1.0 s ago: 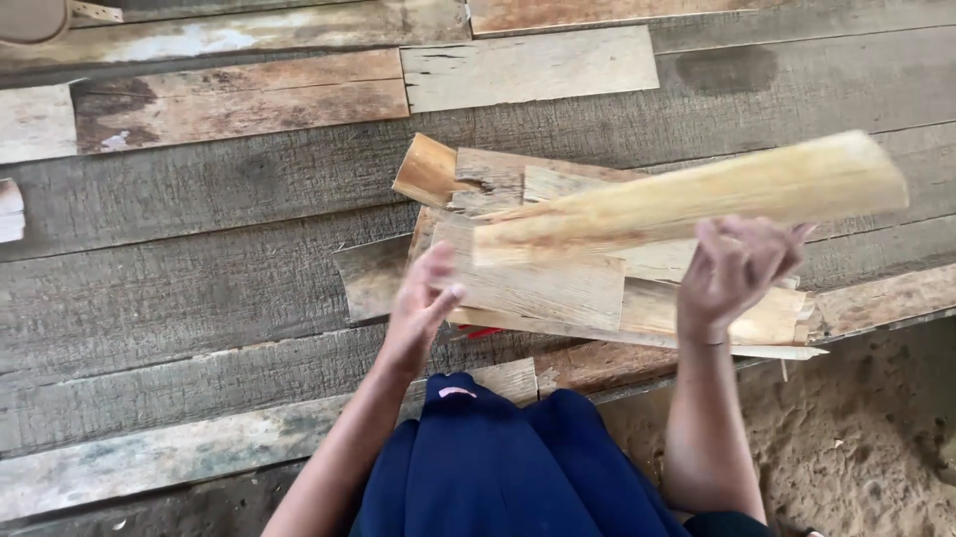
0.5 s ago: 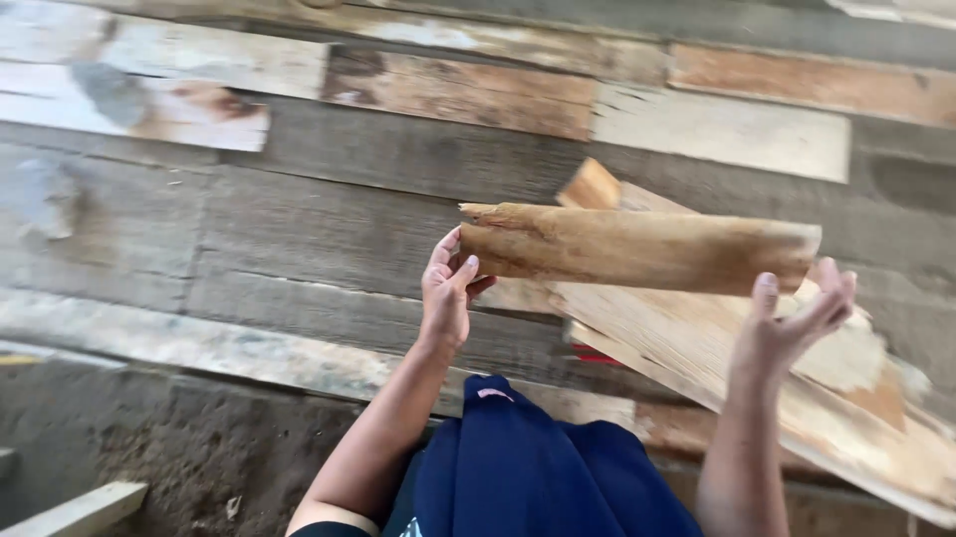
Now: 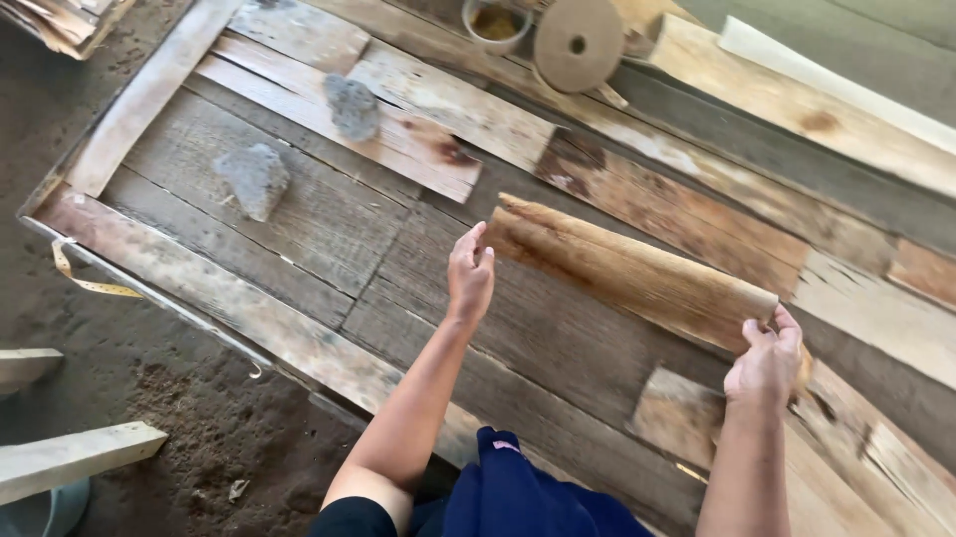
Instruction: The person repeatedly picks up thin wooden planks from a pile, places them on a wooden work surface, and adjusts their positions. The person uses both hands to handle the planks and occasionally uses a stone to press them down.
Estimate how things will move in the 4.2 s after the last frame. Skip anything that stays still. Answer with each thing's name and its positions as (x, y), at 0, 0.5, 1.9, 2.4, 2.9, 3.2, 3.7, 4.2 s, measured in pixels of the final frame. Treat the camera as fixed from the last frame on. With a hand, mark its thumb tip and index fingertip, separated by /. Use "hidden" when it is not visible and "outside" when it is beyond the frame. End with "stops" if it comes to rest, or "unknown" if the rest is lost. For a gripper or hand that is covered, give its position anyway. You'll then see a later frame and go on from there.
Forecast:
golden-brown curved wooden plank: (630, 273) (598, 241) (581, 242) (585, 244) (580, 237) (579, 236) (568, 227) (568, 227)
left hand: (487, 249)/(483, 225) (544, 234)/(543, 197) (553, 236)/(551, 198) (556, 237)/(552, 201) (555, 237)/(553, 200) (554, 237)/(551, 197) (664, 423)/(684, 398) (716, 438)/(702, 411)
right hand: (750, 322)/(777, 306) (700, 293)/(727, 276) (681, 288)/(704, 278) (681, 294)/(711, 282) (678, 279)/(709, 267) (685, 277)/(722, 268) (769, 436)/(795, 424) outside

